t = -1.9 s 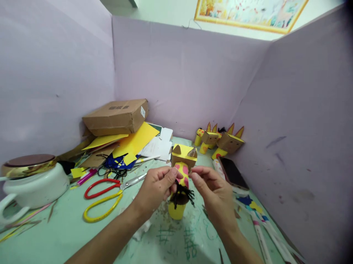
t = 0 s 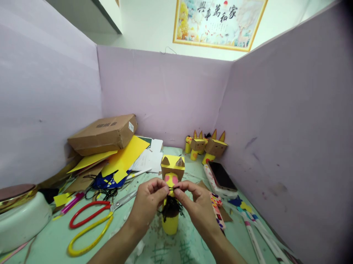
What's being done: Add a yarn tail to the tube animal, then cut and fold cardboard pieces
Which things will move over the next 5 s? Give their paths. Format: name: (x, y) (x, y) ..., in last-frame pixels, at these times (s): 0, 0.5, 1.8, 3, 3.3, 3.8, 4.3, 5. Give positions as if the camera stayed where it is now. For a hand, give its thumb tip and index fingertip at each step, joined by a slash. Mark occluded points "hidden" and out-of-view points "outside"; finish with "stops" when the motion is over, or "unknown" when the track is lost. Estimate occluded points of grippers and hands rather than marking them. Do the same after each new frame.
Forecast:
left hand: (172, 187)/(168, 193) (174, 190)/(171, 196) (175, 195)/(173, 206) (172, 191)/(170, 196) (173, 193)/(171, 198) (171, 196)/(170, 201) (169, 192)/(167, 197) (172, 193)/(170, 198)
right hand: (176, 189)/(174, 190) (175, 191)/(173, 192) (176, 184)/(181, 203) (174, 192)/(173, 196) (176, 193)/(177, 199) (175, 195)/(175, 201) (179, 195)/(181, 201) (174, 193)/(173, 198)

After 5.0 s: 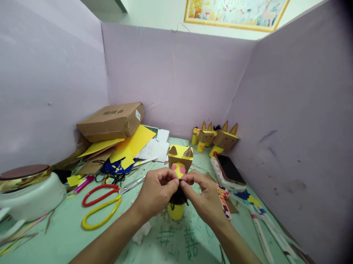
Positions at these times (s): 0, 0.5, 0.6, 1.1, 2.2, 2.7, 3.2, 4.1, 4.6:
left hand: (181, 181)/(179, 186) (180, 183)/(179, 185) (182, 184)/(182, 184) (177, 180)/(177, 187) (176, 177)/(174, 183) (180, 178)/(176, 183) (180, 178)/(177, 185) (180, 177)/(175, 184) (177, 175)/(173, 183)
right hand: (183, 181)/(182, 187) (184, 182)/(184, 189) (184, 182)/(184, 189) (186, 186)/(186, 193) (188, 187)/(189, 190) (181, 182)/(181, 188) (188, 180)/(186, 180) (191, 179)/(188, 179) (196, 177)/(195, 183)

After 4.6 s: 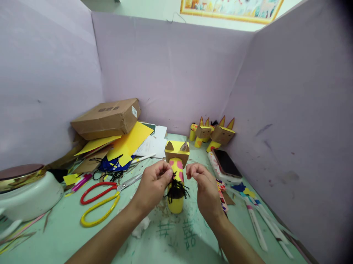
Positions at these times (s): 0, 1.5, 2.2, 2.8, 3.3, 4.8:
left hand: (175, 170)/(170, 178) (180, 174)/(179, 173) (179, 177)/(176, 179) (177, 177)/(176, 179) (175, 175)/(174, 177) (164, 181)/(164, 179)
right hand: (193, 172)/(192, 178) (188, 165)/(184, 172) (182, 176)/(182, 181) (184, 177)/(184, 181) (182, 176)/(180, 174) (207, 165)/(193, 170)

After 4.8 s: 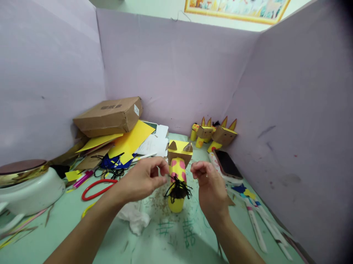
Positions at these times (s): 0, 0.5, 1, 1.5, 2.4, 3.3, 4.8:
left hand: (166, 180)/(165, 178) (163, 178)/(162, 179) (169, 191)/(161, 198) (175, 183)/(171, 189) (177, 181)/(176, 181) (178, 191)/(180, 193) (182, 179)/(183, 190)
right hand: (209, 165)/(195, 170) (209, 162)/(208, 184) (194, 167)/(191, 168) (175, 185)/(172, 182) (180, 176)/(179, 178) (180, 174)/(179, 176) (185, 163)/(191, 181)

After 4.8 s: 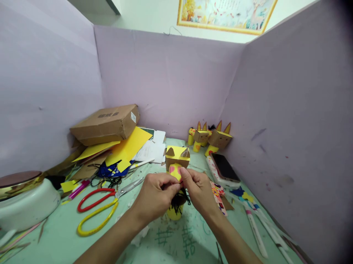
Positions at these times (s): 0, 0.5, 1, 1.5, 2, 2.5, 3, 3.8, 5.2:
left hand: (179, 185)/(179, 196) (181, 184)/(183, 188) (181, 182)/(179, 186) (175, 180)/(175, 183) (175, 182)/(175, 186) (171, 180)/(170, 184) (169, 181)/(168, 184) (176, 181)/(174, 187) (172, 182)/(172, 186)
right hand: (181, 168)/(188, 186) (183, 177)/(183, 184) (179, 177)/(177, 178) (177, 180)/(174, 176) (180, 180)/(184, 182) (183, 183)/(177, 176) (186, 188)/(185, 191) (180, 181)/(181, 188) (181, 182)/(181, 188)

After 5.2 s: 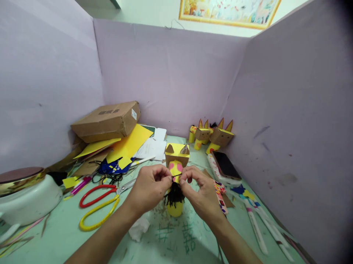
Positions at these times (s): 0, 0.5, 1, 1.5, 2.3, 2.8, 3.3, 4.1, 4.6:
left hand: (173, 179)/(173, 183) (175, 182)/(175, 187) (175, 182)/(173, 184) (174, 181)/(178, 186) (169, 178)/(169, 182) (170, 178)/(170, 181) (170, 178)/(173, 181) (172, 178)/(172, 180) (163, 168)/(157, 176)
right hand: (182, 180)/(182, 185) (181, 179)/(178, 182) (182, 179)/(181, 184) (179, 180)/(178, 183) (181, 183)/(179, 187) (181, 182)/(181, 185) (205, 168)/(194, 173) (185, 179)/(181, 181) (190, 166)/(190, 178)

